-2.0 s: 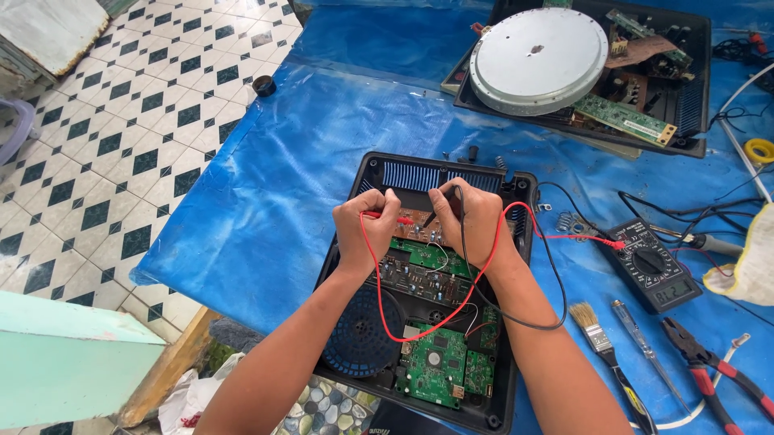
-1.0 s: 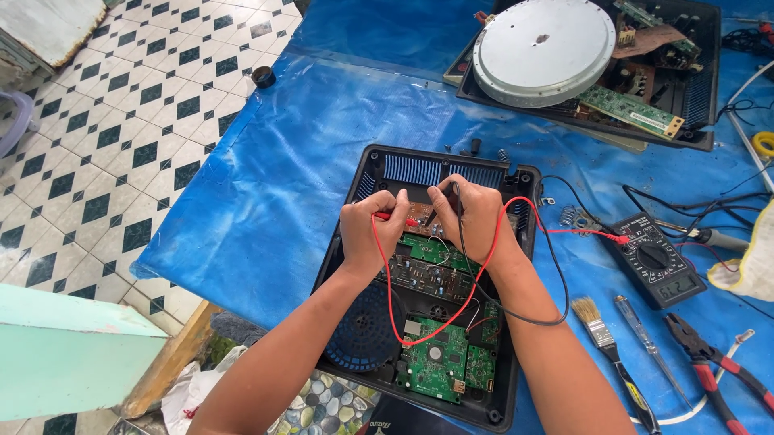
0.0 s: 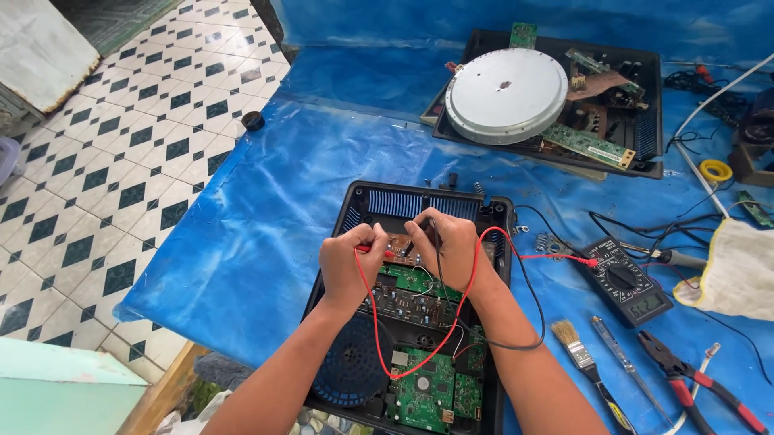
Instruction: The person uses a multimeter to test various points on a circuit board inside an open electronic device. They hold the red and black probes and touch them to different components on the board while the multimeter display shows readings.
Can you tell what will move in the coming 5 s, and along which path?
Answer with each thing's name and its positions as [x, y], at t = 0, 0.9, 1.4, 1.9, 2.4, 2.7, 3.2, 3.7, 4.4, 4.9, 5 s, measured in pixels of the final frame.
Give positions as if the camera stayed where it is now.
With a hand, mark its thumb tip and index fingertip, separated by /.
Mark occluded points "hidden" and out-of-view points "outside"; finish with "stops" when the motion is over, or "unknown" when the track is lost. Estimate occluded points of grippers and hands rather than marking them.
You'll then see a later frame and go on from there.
left hand: [378, 228]/[374, 255] [377, 228]/[374, 255] [376, 226]/[373, 256] [392, 223]/[387, 251] [400, 227]/[392, 253] [399, 227]/[392, 253] [397, 226]/[392, 253] [390, 227]/[386, 257] stops
right hand: [409, 224]/[412, 235] [397, 239]/[398, 235] [395, 240]/[397, 235] [415, 214]/[419, 224] [413, 216]/[418, 225] [413, 216]/[418, 226] [413, 217]/[417, 227] [409, 220]/[412, 234] stops

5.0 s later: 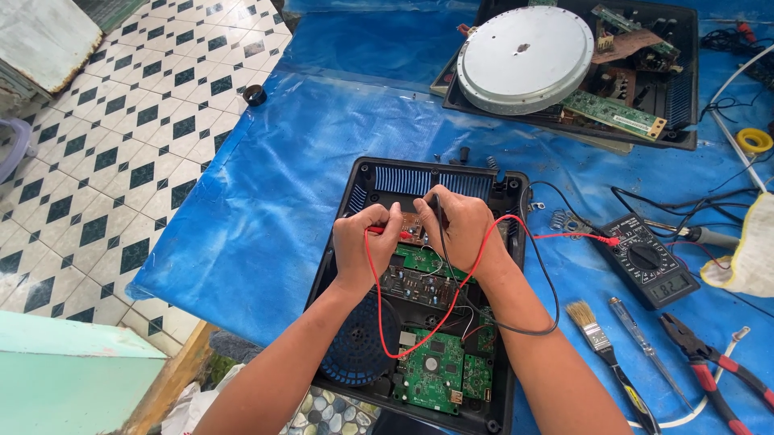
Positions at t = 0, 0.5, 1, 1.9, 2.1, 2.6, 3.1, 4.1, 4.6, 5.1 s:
black multimeter probe: [433, 210] [432, 211] [434, 210] [445, 206] stops
left hand: [397, 206]/[394, 235] [396, 207]/[394, 236] [396, 206]/[393, 236] [405, 205]/[400, 232] [409, 206]/[404, 232] [408, 205]/[402, 232] [408, 205]/[403, 232] [403, 198]/[401, 227] stops
right hand: [418, 202]/[424, 215] [416, 206]/[422, 217] [416, 202]/[422, 212] [432, 192]/[437, 203] stops

